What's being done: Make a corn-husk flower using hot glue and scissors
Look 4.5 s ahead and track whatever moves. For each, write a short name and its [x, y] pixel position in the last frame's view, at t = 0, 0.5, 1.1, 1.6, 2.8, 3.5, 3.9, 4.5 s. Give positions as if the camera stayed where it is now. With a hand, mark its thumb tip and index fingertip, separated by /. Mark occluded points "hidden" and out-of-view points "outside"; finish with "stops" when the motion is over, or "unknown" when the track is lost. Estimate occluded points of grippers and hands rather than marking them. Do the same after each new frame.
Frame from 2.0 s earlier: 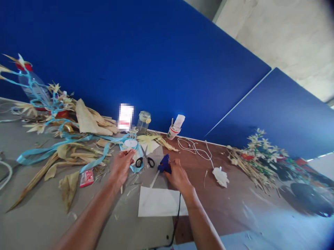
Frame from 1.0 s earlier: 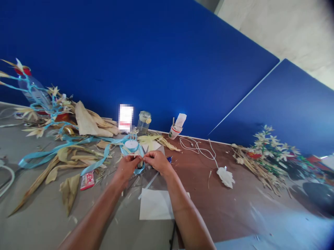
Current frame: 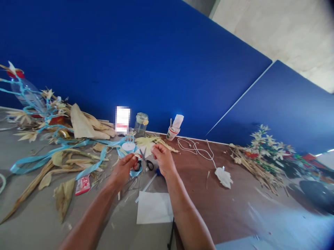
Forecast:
left hand: [139, 156]/[141, 159] [143, 159]/[144, 160] [144, 161]/[144, 166] stops
right hand: [152, 149]/[152, 151] [154, 146]/[153, 148] [148, 151]/[148, 153] [147, 153]/[145, 155] [147, 152]/[145, 154] [148, 154]/[145, 155] [146, 157]/[142, 159] [147, 159]/[143, 160]

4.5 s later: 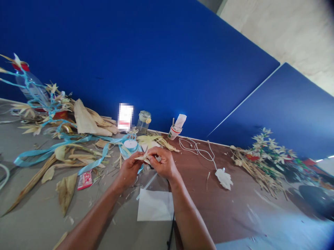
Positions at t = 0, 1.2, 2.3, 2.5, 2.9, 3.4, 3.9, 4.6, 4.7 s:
small corn-husk flower: [145, 158] [139, 154] [139, 153] [140, 153] [139, 153] [141, 156] [145, 157] stops
left hand: [145, 159]/[148, 162] [139, 156]/[142, 156] [139, 157]/[141, 161] [138, 157]/[142, 161] [138, 156]/[140, 161] [142, 156]/[144, 161] [144, 160]/[147, 162] stops
right hand: [150, 157]/[146, 158] [141, 155]/[140, 156] [141, 156]/[140, 154] [141, 156]/[141, 157] [142, 156]/[139, 156] [150, 146]/[145, 147] [148, 150]/[149, 154] [157, 140]/[153, 153] [156, 142]/[151, 153]

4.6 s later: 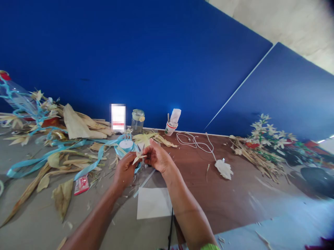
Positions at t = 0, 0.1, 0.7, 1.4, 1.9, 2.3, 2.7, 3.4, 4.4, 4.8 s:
small corn-husk flower: [139, 157] [138, 157] [139, 158] [139, 158] [139, 158] [138, 156] [137, 157] [138, 157] [139, 156] [129, 153]
left hand: [139, 159]/[143, 160] [139, 158]/[143, 160] [140, 159]/[144, 161] [140, 159]/[144, 161] [139, 159]/[144, 161] [139, 159]/[144, 160] [139, 159]/[142, 162] [139, 160]/[143, 162] [139, 159]/[142, 162] [133, 153]/[135, 154]
right hand: [149, 139]/[147, 152] [148, 140]/[145, 152] [140, 152]/[143, 155] [139, 153]/[143, 154] [139, 153]/[143, 152] [145, 148]/[145, 150] [138, 154]/[142, 156] [141, 150]/[142, 156] [147, 146]/[148, 150] [144, 152]/[144, 153]

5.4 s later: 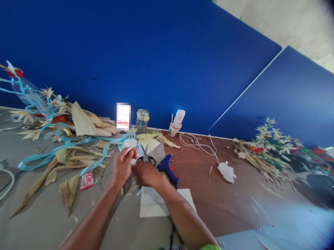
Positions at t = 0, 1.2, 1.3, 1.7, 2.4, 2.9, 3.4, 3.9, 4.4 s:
small corn-husk flower: [131, 148] [133, 151] [133, 151] [132, 150] [132, 149] [121, 144] [116, 143] [110, 143] [127, 146]
left hand: [134, 151]/[136, 151] [137, 151]/[138, 154] [137, 152]/[138, 154] [135, 151]/[137, 151] [135, 150]/[137, 152] [125, 147]/[128, 146] unknown
right hand: [136, 175]/[134, 173] [142, 172]/[136, 174] [142, 172]/[136, 175] [142, 170]/[136, 170] [157, 150]/[152, 147] [152, 150]/[148, 152] [141, 152]/[137, 153] [136, 151]/[134, 152] [151, 153]/[146, 155]

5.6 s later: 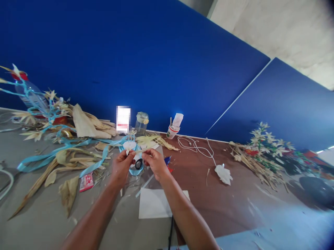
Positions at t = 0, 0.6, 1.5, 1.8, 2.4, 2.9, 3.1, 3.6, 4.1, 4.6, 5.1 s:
black-handled scissors: [141, 162] [141, 162] [141, 162] [141, 162] [141, 162] [141, 162] [141, 162] [141, 162] [142, 168] [143, 164] [154, 156]
narrow corn-husk strip: [140, 151] [141, 153] [145, 149] [142, 153] [144, 153] [142, 144] [137, 147] [134, 147] [124, 145] [121, 143] [119, 142]
right hand: [142, 154]/[143, 153] [147, 147]/[149, 154] [150, 150]/[150, 152] [147, 148]/[149, 153] [145, 150]/[145, 153] [140, 154]/[139, 153] [138, 157]/[137, 145] [137, 160]/[138, 142] [141, 161]/[145, 157] [140, 165]/[142, 159] [150, 159]/[150, 154]

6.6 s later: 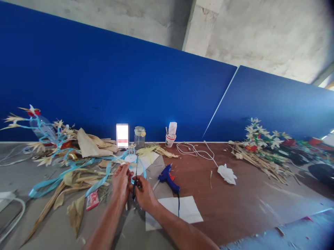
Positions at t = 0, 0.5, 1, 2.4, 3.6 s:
black-handled scissors: [136, 178] [136, 177] [136, 177] [151, 165] [161, 164]
small corn-husk flower: [123, 163] [123, 163] [123, 163] [138, 166] [144, 168]
narrow corn-husk strip: [118, 160] [119, 160] [119, 160] [143, 167] [154, 164]
left hand: [131, 162]/[127, 167] [132, 162]/[128, 167] [133, 163]/[129, 168] [145, 167]/[141, 171] [149, 170]/[147, 174]
right hand: [131, 186]/[130, 179] [132, 186]/[130, 178] [131, 185]/[130, 179] [145, 171]/[148, 164] [155, 165]/[159, 161]

